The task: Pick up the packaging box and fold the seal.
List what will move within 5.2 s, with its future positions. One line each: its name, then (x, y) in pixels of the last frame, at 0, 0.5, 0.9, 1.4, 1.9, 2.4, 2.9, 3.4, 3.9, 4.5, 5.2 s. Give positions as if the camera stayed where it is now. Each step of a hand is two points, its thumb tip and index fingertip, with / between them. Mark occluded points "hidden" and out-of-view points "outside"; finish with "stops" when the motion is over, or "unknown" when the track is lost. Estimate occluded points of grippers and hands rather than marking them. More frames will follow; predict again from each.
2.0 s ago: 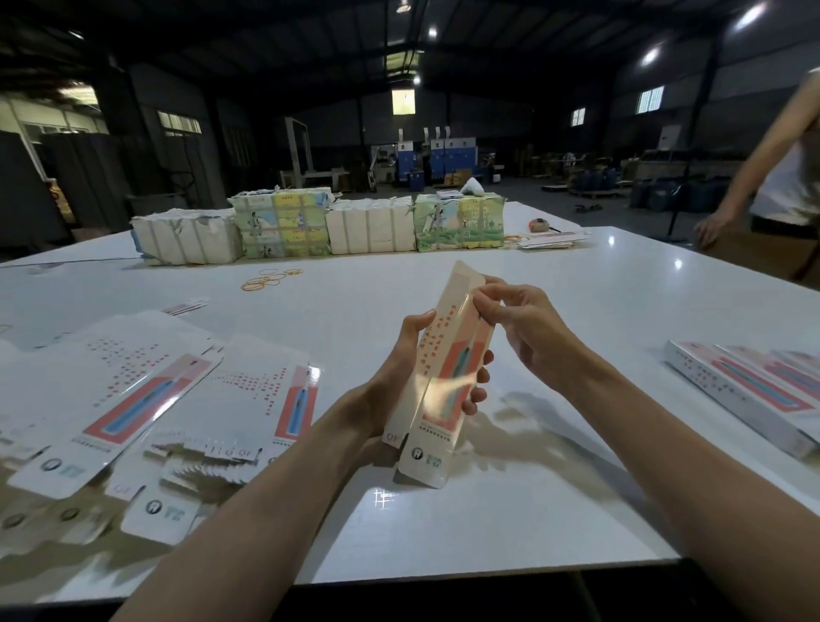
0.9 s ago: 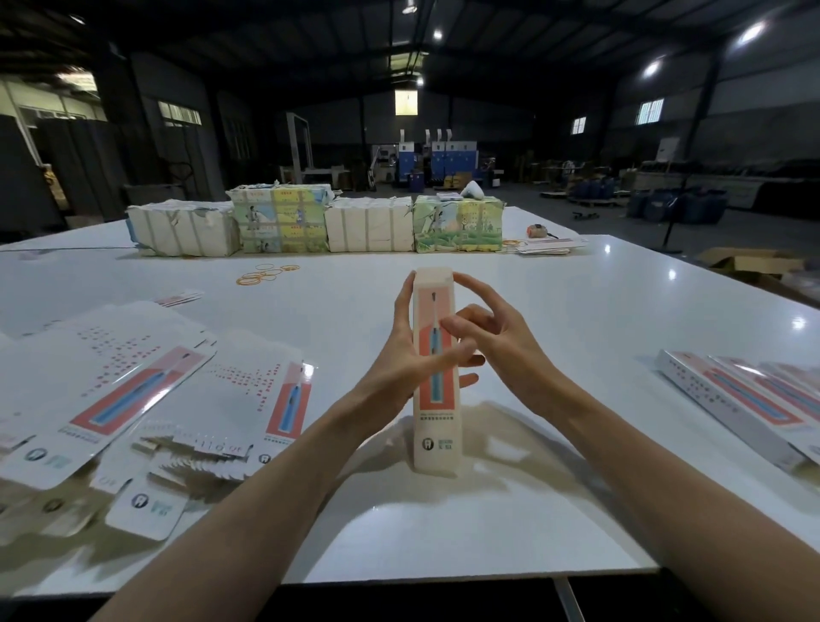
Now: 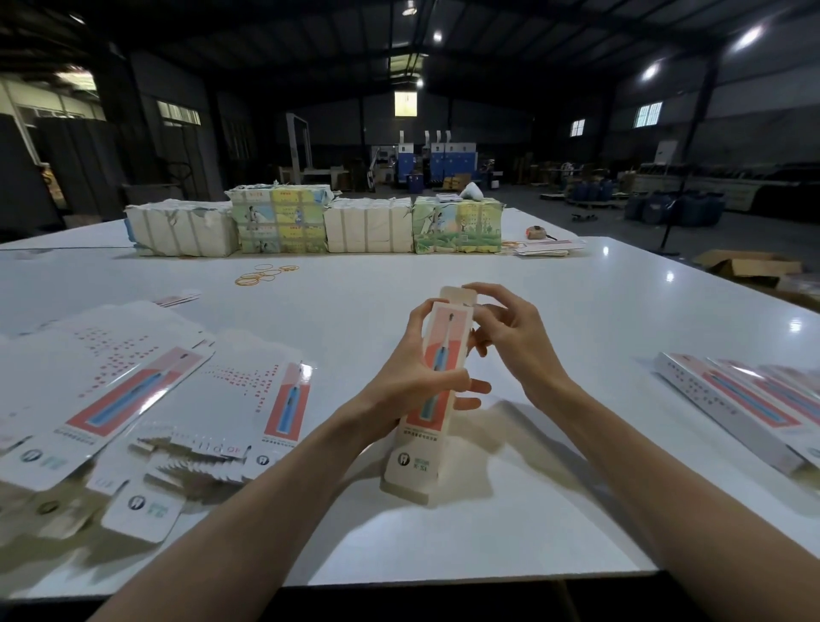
white and pink toothbrush box: (433, 389) (430, 390) (430, 394) (428, 397) (429, 398) (430, 399) (425, 396) (440, 386) (537, 347) (732, 404) (731, 403)
white and pink toothbrush box: (263, 401) (263, 401) (263, 401) (263, 401) (263, 401) (263, 401) (263, 401) (263, 401) (263, 401) (263, 401) (277, 432)
left hand: (480, 377)/(447, 301) (479, 382)/(450, 303) (480, 382)/(455, 301) (475, 387)/(447, 306) (478, 386)/(449, 298) (476, 384)/(448, 298) (474, 380)/(444, 304) (444, 326)/(418, 302) (447, 359)/(458, 345) (457, 382)/(483, 382) (325, 390)/(277, 343)
right hand: (476, 303)/(466, 291) (475, 292)/(464, 298) (478, 302)/(470, 296) (469, 307)/(460, 308) (475, 305)/(463, 306) (476, 311)/(462, 313) (461, 310)/(454, 312) (435, 324)/(439, 298) (525, 363)/(530, 330) (669, 371)/(673, 347) (488, 357)/(477, 356)

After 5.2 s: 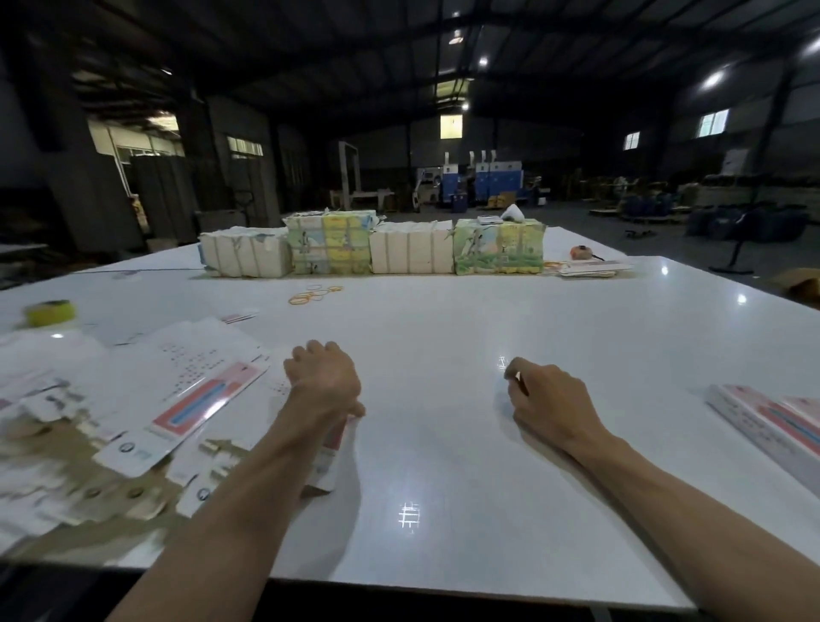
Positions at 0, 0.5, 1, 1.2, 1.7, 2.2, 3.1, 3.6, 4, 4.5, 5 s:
white and pink toothbrush box: (320, 442) (324, 403) (478, 409) (480, 416) (477, 412) (463, 396) (461, 410) (467, 414) (463, 417) (465, 416) (456, 413)
left hand: (365, 406)/(323, 360) (346, 384)/(326, 370) (497, 364)/(500, 375) (497, 361)/(506, 380) (473, 342)/(519, 384) (473, 332)/(500, 378) (522, 396)/(482, 321) (529, 404)/(494, 330) (525, 410)/(493, 332) (528, 418)/(497, 328) (520, 409)/(494, 327)
right hand: (522, 381)/(512, 379) (524, 387)/(509, 388) (528, 338)/(524, 319) (502, 349)/(498, 336) (507, 340)/(503, 350) (507, 332)/(503, 320) (497, 345)/(493, 338) (527, 331)/(519, 321) (527, 322)/(515, 333) (521, 332)/(515, 331) (515, 337)/(499, 331)

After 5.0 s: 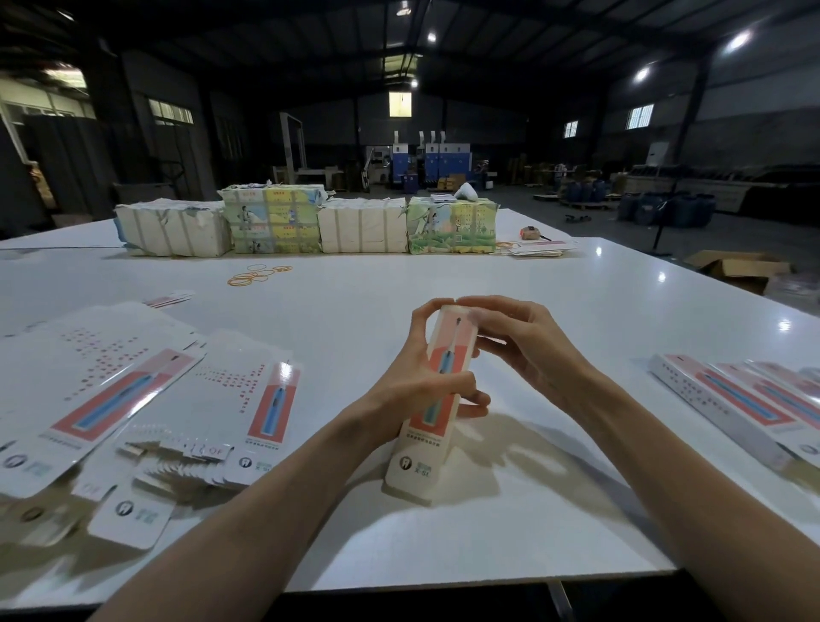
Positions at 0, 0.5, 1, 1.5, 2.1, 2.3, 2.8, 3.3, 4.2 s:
white and pink toothbrush box: (433, 398) (424, 402) (428, 374) (687, 407) (712, 384) stops
white and pink toothbrush box: (86, 395) (86, 395) (86, 395) (86, 395) (86, 395) (86, 395) (86, 395) (45, 401) (406, 363)
left hand: (483, 386)/(455, 303) (484, 382)/(451, 304) (442, 326)/(407, 300) (473, 382)/(489, 367) (477, 384)/(493, 384) (468, 369)/(482, 380) (218, 339)/(217, 320) (188, 374)/(108, 336) (430, 313)/(425, 334)
right hand: (477, 313)/(461, 307) (472, 316)/(459, 308) (416, 369)/(425, 333) (616, 385)/(624, 359) (598, 358)/(606, 338) (488, 363)/(492, 362) (475, 376)/(475, 380) (476, 381)/(478, 389) (470, 382)/(471, 388)

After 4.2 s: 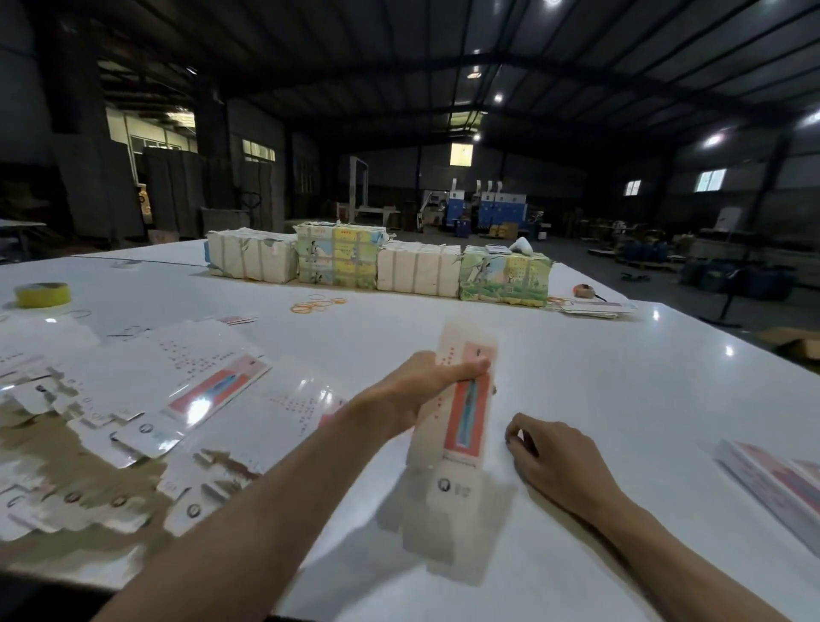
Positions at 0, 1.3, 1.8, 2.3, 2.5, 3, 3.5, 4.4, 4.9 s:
white and pink toothbrush box: (459, 413) (464, 457) (470, 452) (471, 447) (466, 446) (477, 431) (490, 434) (477, 452) (475, 450)
left hand: (484, 366)/(476, 386) (487, 365)/(506, 415) (518, 390)/(519, 422) (514, 377)/(520, 427) (518, 378)/(511, 426) (457, 343)/(509, 394) (529, 419)/(486, 343) (525, 445)/(504, 368) (524, 444)/(505, 363)
right hand: (516, 440)/(517, 447) (493, 388)/(484, 377) (505, 370)/(496, 380) (512, 371)/(504, 379) (515, 370)/(500, 380) (490, 371)/(501, 340) (501, 370)/(512, 334) (527, 369)/(520, 360) (528, 360)/(522, 359)

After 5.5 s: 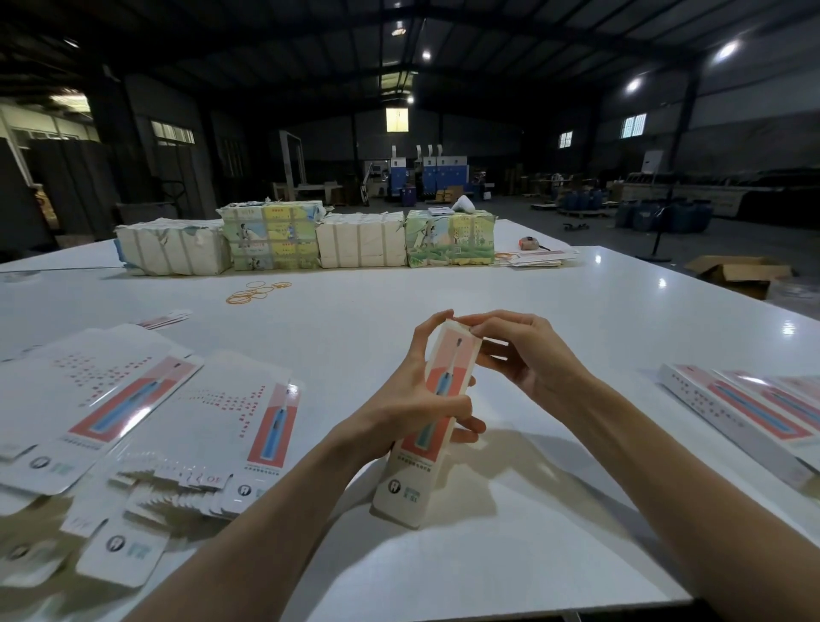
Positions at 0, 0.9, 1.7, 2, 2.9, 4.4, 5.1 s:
white and pink toothbrush box: (429, 421) (432, 411) (687, 411) (757, 431) (737, 411) stops
white and pink toothbrush box: (247, 426) (247, 426) (247, 426) (247, 426) (261, 448) (430, 403) (435, 410)
left hand: (480, 406)/(451, 313) (461, 375)/(427, 322) (488, 401)/(503, 388) (489, 408)/(506, 397) (306, 415)/(257, 366) (463, 371)/(461, 374) (426, 328)/(477, 373)
right hand: (474, 330)/(460, 326) (445, 339)/(442, 312) (633, 402)/(641, 365) (711, 411)/(710, 384) (486, 376)/(472, 377) (460, 341)/(458, 314) (459, 321)/(455, 336)

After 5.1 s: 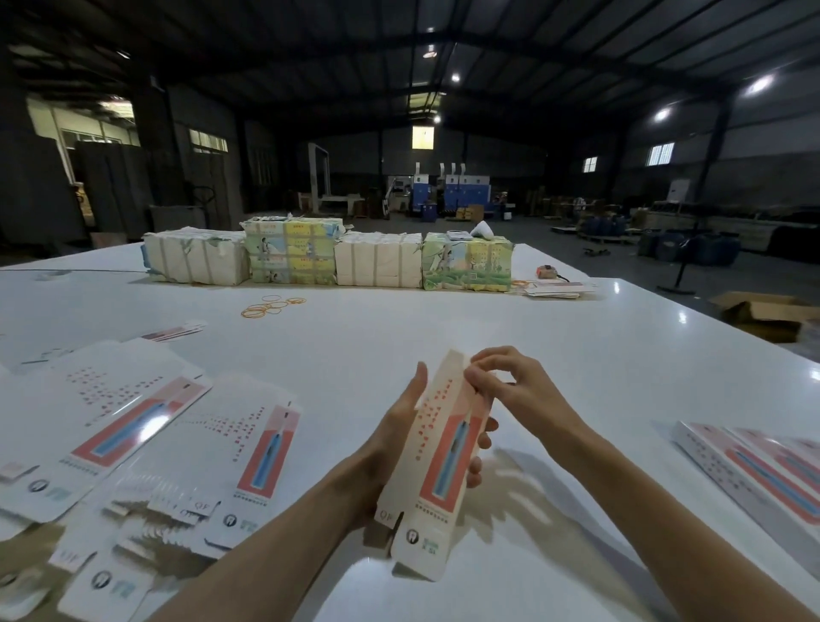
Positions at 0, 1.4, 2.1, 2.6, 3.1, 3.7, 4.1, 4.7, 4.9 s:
white and pink toothbrush box: (437, 462) (423, 435) (454, 447) (439, 463) (441, 467) (444, 471) (439, 469) (438, 467) (450, 459)
left hand: (434, 369)/(485, 417) (418, 360)/(463, 391) (489, 417)/(445, 343) (484, 443)/(450, 365) (491, 450)/(463, 370) (491, 455)/(460, 361) (487, 453)/(458, 360) (486, 446)/(454, 361) (473, 421)/(442, 359)
right hand: (469, 362)/(464, 376) (455, 373)/(458, 349) (454, 375)/(462, 339) (487, 358)/(473, 355) (489, 369)/(472, 365) (485, 364)/(477, 366) (484, 366)/(469, 365) (469, 372)/(462, 367) (463, 374)/(458, 350)

